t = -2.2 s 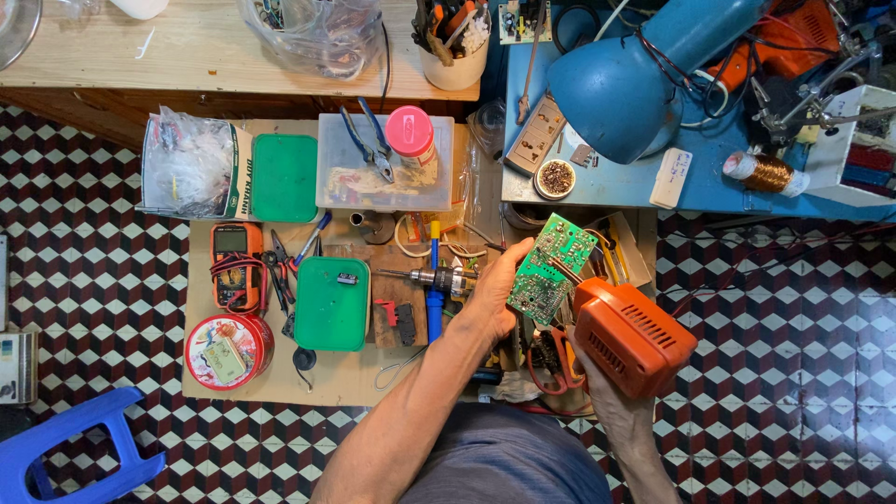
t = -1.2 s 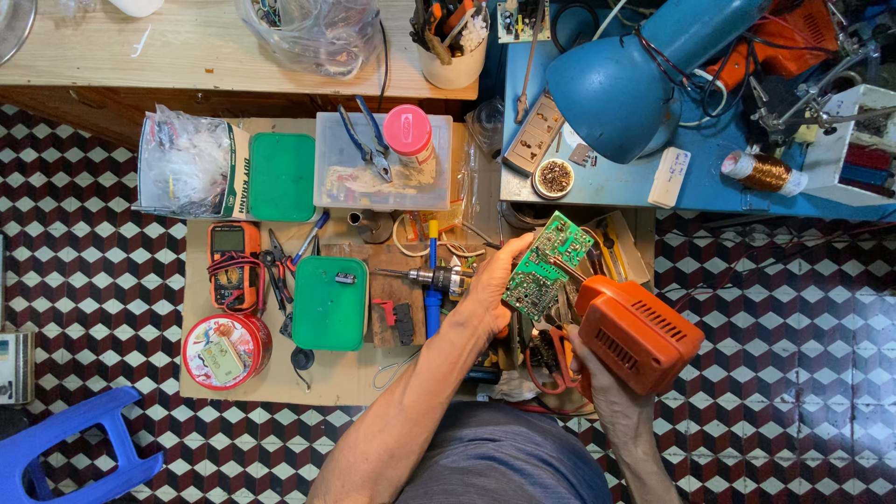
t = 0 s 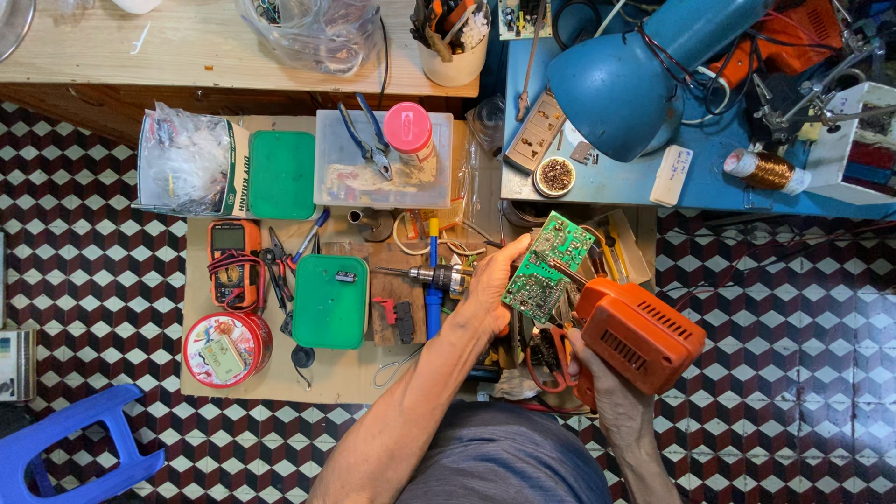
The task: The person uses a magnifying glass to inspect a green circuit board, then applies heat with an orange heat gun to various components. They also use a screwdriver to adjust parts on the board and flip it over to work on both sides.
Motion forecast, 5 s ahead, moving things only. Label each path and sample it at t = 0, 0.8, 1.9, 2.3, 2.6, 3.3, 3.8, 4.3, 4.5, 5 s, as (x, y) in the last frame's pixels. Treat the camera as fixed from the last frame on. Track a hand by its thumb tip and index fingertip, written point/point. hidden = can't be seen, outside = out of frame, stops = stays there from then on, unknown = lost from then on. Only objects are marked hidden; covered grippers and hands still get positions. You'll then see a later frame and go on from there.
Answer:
green circuit board with heat sink: (547, 267) (545, 288) (532, 310) (538, 308) (541, 309) (540, 309) (540, 310) (537, 311) stops
orange soldering gun: (637, 335) (627, 338) (595, 357) (598, 363) (597, 366) (596, 365) stops
left hand: (524, 235)/(541, 242) (534, 293)/(535, 257) (520, 320)/(508, 301) (516, 329)/(520, 285) (525, 323)/(526, 286) (525, 321)/(527, 285) (527, 321)/(527, 287) (526, 321)/(523, 287) stops
right hand: (575, 344)/(582, 329) (575, 347)/(573, 348) (559, 367)/(557, 365) (564, 368)/(560, 361) (563, 367)/(556, 359) stops

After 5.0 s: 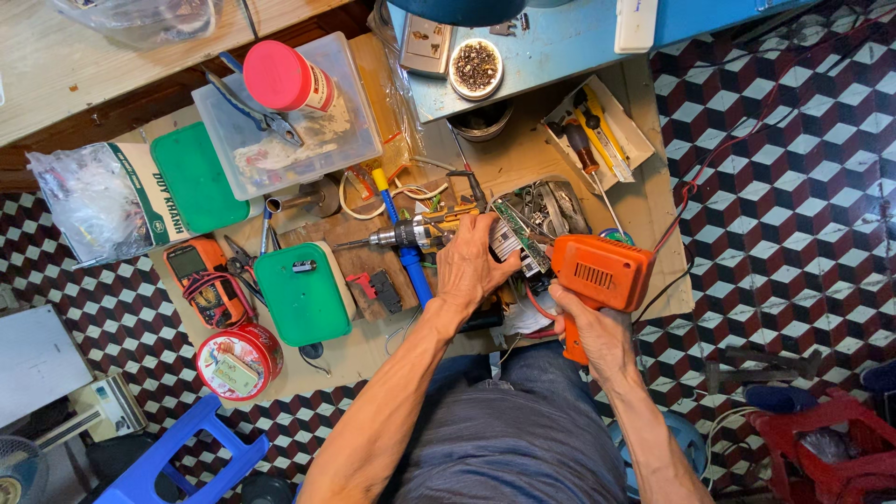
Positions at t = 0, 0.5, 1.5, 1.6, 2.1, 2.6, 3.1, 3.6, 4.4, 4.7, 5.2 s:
green circuit board with heat sink: (517, 237) (519, 236) (518, 235) (517, 236) (517, 237) (518, 238) (482, 226) (409, 178) (495, 137) (491, 151) (487, 185)
orange soldering gun: (601, 276) (604, 277) (603, 280) (601, 277) (603, 278) (608, 280) (623, 286) (566, 218) (565, 202) stops
left hand: (515, 253)/(494, 217) (515, 254)/(494, 215) (514, 253)/(492, 216) (514, 254)/(492, 216) (516, 255)/(493, 216) (519, 256)/(497, 216) (475, 238)/(446, 214) (377, 214)/(415, 214) (459, 155)/(527, 164) (459, 164)/(521, 176) (458, 202)/(496, 211)
right hand: (555, 292)/(556, 285) (557, 294)/(559, 289) (556, 295)/(554, 289) (555, 292)/(554, 287) (557, 294)/(554, 289) (559, 293)/(559, 285) (615, 309)/(646, 274) (588, 252)/(604, 204) (551, 159)/(544, 142) (545, 168)/(540, 153) (533, 192)/(526, 179)

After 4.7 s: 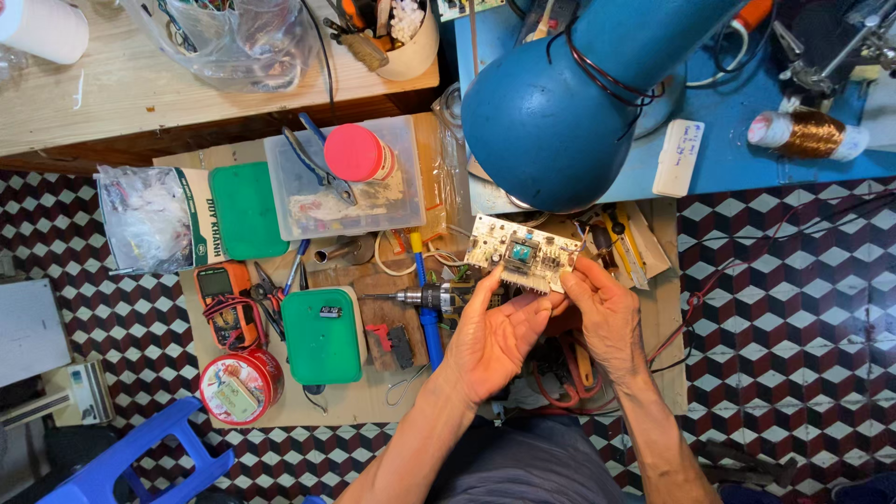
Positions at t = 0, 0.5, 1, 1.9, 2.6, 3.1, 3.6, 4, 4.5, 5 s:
green circuit board with heat sink: (522, 255) (510, 277) (505, 284) (499, 285) (500, 291) (499, 293) (500, 293) (504, 310) (479, 324) (459, 345)
left hand: (494, 266)/(547, 286) (481, 291)/(514, 304) (483, 294)/(512, 310) (489, 323)/(479, 304) (491, 325)/(491, 308) (492, 326)/(486, 308) (492, 326)/(490, 306) (487, 322)/(490, 311) (463, 323)/(470, 316) (444, 344)/(454, 335)
right hand: (568, 279)/(563, 261) (552, 294)/(545, 277) (549, 298)/(539, 282) (540, 300)/(533, 282) (542, 305)/(534, 284) (543, 305)/(535, 285) (544, 303)/(535, 284) (532, 286)/(514, 291) (518, 317)/(510, 301) (527, 369)/(523, 346)

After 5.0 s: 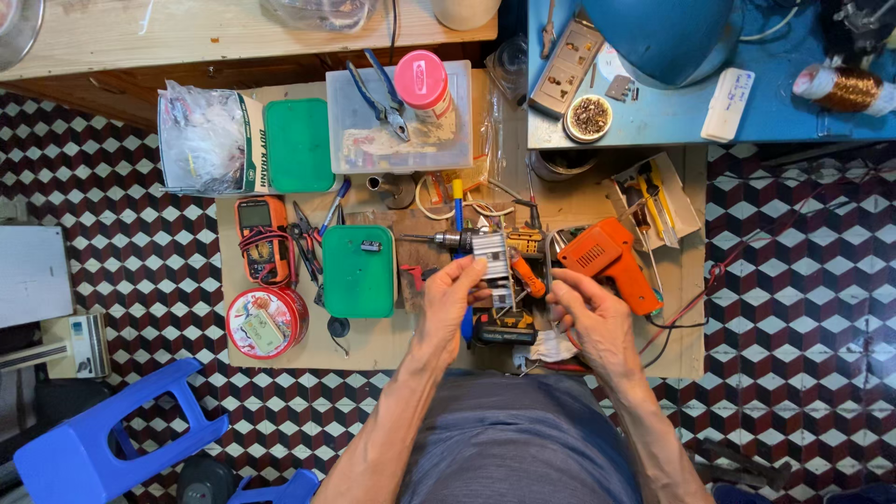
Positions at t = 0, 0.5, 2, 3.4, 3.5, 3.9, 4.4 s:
green circuit board with heat sink: (494, 267) (354, 270) (467, 218) (472, 172) (472, 175) (470, 194) (456, 209)
orange-handled screwdriver: (524, 270) (524, 270) (549, 253) (525, 235) (524, 235) (518, 251) (503, 263)
left hand: (481, 263)/(489, 260) (335, 279)/(341, 271) (463, 228)/(464, 218) (471, 199)/(465, 187) (469, 204)/(465, 191) (469, 218)/(468, 204) (457, 238)/(454, 224)
right hand: (561, 288)/(554, 273) (497, 315)/(497, 313) (542, 284)/(556, 248) (530, 251)/(526, 239) (540, 243)/(526, 246) (511, 269)/(518, 239) (501, 274)/(514, 265)

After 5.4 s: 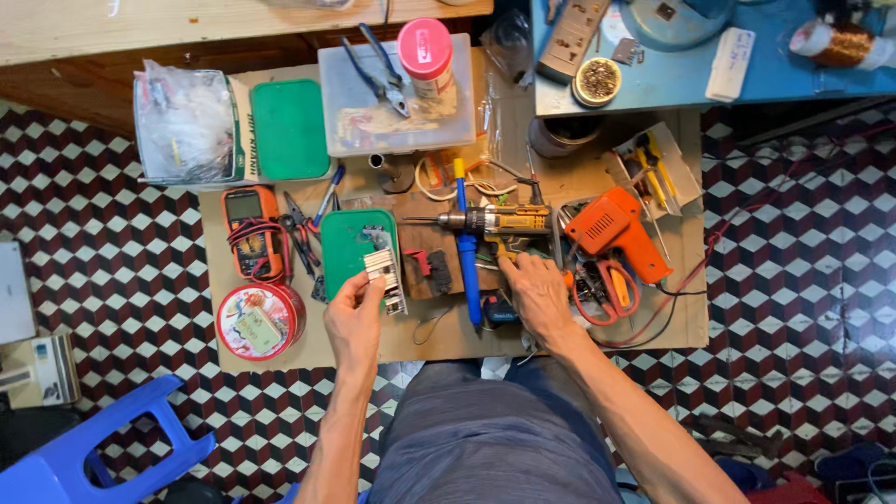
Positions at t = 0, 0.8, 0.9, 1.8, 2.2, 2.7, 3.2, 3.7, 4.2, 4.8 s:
green circuit board with heat sink: (384, 274) (401, 266) (407, 277) (425, 289) (498, 264) (502, 270) (431, 293) (336, 307) (390, 300) (389, 290)
orange-handled screwdriver: (563, 277) (530, 244) stops
left hand: (378, 282)/(377, 273) (392, 275)/(393, 270) (397, 282)/(398, 276) (416, 299)/(421, 291) (496, 277)/(503, 269) (482, 273)/(484, 270) (418, 309)/(417, 303) (329, 313)/(335, 309) (382, 300)/(391, 299) (383, 291)/(390, 287)
right hand: (515, 281)/(503, 260) (648, 312)/(658, 305) (631, 317)/(639, 311) (531, 305)/(530, 296) (507, 274)/(512, 264) (730, 153)/(721, 150) (536, 218)/(533, 214) (434, 200)/(440, 199) (400, 269)/(407, 266) (452, 302)/(456, 298)

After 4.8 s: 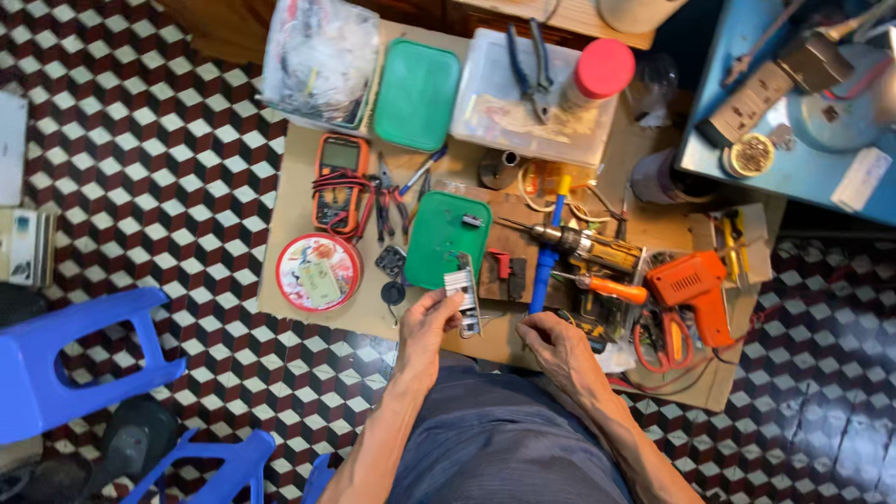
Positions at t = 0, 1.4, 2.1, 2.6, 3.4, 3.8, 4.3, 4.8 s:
green circuit board with heat sink: (462, 297) (607, 233) (602, 222) (604, 206) (587, 213) (593, 219) (556, 229) (556, 235)
orange-handled screwdriver: (609, 288) (705, 297) (666, 282) (647, 278) (610, 270) (599, 260) hidden hidden
left hand: (459, 297)/(460, 293) (605, 235)/(599, 229) (602, 227)/(588, 218) (597, 230)/(587, 220) (589, 243)/(589, 231) (593, 250)/(592, 236) (569, 258)/(570, 250) (562, 264)/(565, 256)
right hand: (526, 330)/(526, 325) (715, 330)/(711, 298) (682, 304)/(671, 279) (682, 297)/(656, 287) (622, 264)/(602, 283) (602, 264)/(601, 265) (574, 263)/(568, 265) (569, 271)/(568, 275)

